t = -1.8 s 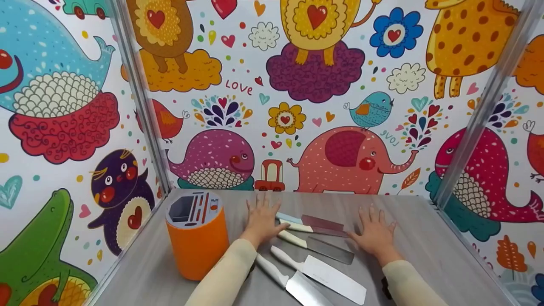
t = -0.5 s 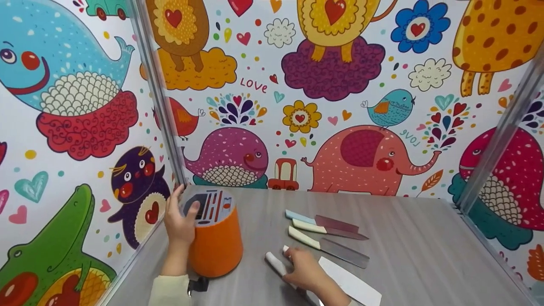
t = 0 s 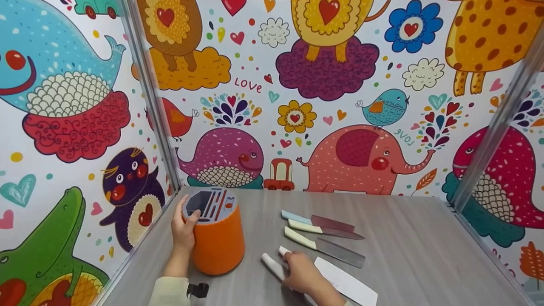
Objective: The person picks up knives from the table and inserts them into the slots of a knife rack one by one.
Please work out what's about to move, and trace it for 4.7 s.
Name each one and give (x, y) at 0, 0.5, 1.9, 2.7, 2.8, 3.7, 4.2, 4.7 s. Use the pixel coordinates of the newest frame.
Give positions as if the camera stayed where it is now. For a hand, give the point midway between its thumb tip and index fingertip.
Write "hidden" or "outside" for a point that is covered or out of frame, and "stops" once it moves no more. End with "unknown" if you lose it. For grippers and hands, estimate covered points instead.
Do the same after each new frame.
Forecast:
orange knife rack: (216, 234) (232, 235) stops
white-handled steel cleaver: (284, 277) (285, 276) (298, 241) (281, 254) (281, 253) (274, 250) (254, 229) (240, 202)
left hand: (192, 207) (212, 207) (212, 209) (283, 234) (283, 234) (274, 227) (249, 207) (232, 181)
right hand: (284, 276) (287, 281) (293, 237) (274, 250) (274, 249) (284, 240) (263, 245) (253, 245)

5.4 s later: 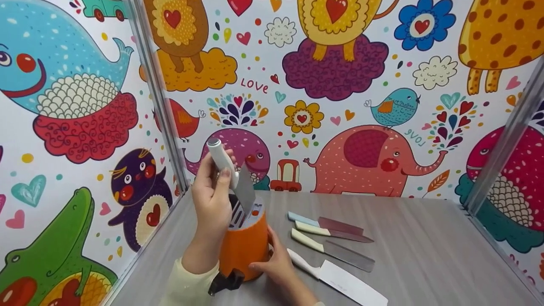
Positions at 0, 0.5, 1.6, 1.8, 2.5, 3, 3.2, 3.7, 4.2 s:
white-handled steel cleaver: (236, 180) (238, 183) (246, 184) stops
left hand: (227, 163) (231, 165) (244, 182) (245, 184) (249, 183) (223, 190) (221, 205) (223, 217) (225, 219)

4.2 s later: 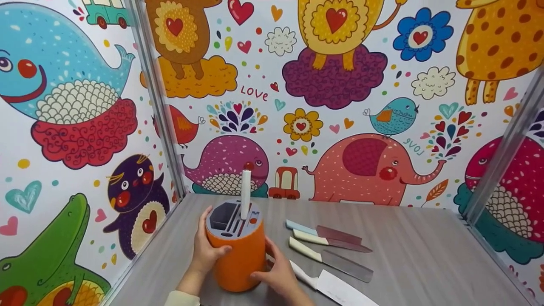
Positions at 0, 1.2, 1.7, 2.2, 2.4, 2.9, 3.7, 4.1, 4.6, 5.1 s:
all-white knife: (332, 286) (351, 296) (351, 295) (329, 276) (321, 264) (325, 257) (303, 251) (289, 254) (275, 261) (268, 263)
left hand: (222, 227) (223, 227) (224, 226) (224, 227) (224, 227) (224, 227) (208, 221) (222, 226) (262, 234) (268, 237)
right hand: (256, 256) (295, 277) (297, 278) (298, 259) (300, 250) (310, 232) (299, 230) (285, 232) (265, 243) (258, 246)

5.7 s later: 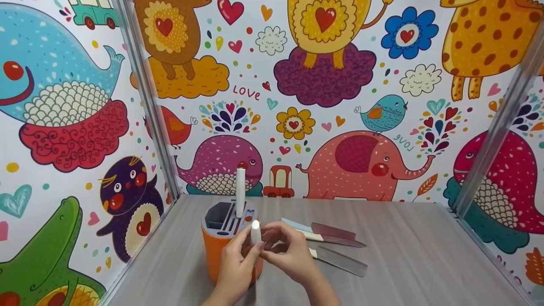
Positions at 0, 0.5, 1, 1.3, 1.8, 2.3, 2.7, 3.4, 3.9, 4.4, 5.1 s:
all-white knife: (257, 257) (258, 260) (247, 259) (244, 244) (235, 220) (220, 192) (224, 191) (232, 193) (232, 198) (231, 199) (234, 202)
left hand: (260, 234) (258, 234) (246, 228) (244, 217) (234, 193) (209, 167) (215, 164) (229, 171) (231, 183) (233, 189) (236, 198)
right hand: (259, 242) (270, 235) (257, 249) (253, 250) stops

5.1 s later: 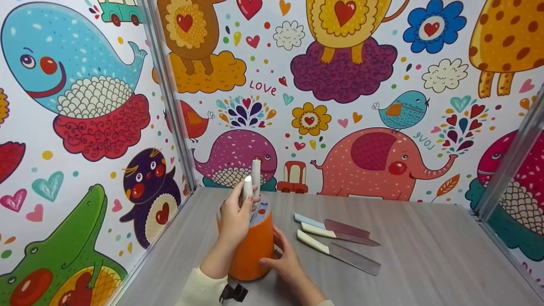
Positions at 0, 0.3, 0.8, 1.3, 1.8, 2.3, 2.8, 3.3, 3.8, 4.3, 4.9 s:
cream-handled square-tipped knife: (337, 252) (337, 252) (337, 252) (337, 252) (337, 252) (337, 252) (337, 252) (341, 253) (342, 254) (342, 257) (327, 241)
left hand: (250, 191) (250, 192) (251, 192) (246, 193) (232, 214) (231, 219) stops
right hand: (264, 242) (264, 243) (264, 243) (264, 243) (265, 244) (265, 245) (277, 242) (313, 242) (317, 247) (315, 250) (310, 236)

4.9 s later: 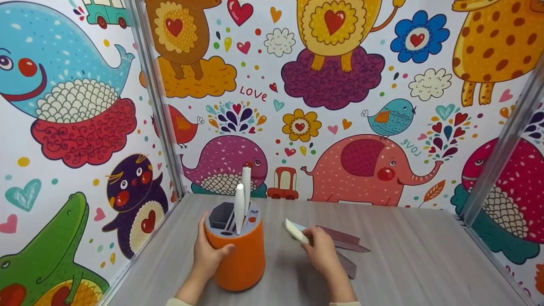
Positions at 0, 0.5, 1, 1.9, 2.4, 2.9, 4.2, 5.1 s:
cream-handled square-tipped knife: (318, 248) (311, 238) (297, 240) (266, 251) (254, 257) (252, 256) (229, 251) (198, 243)
left hand: (222, 227) (221, 229) (217, 227) (232, 234) (254, 240) (256, 240) (221, 229) (183, 231)
right hand: (301, 243) (304, 229) (295, 229) (261, 243) (248, 251) (249, 250) (256, 250) (256, 250)

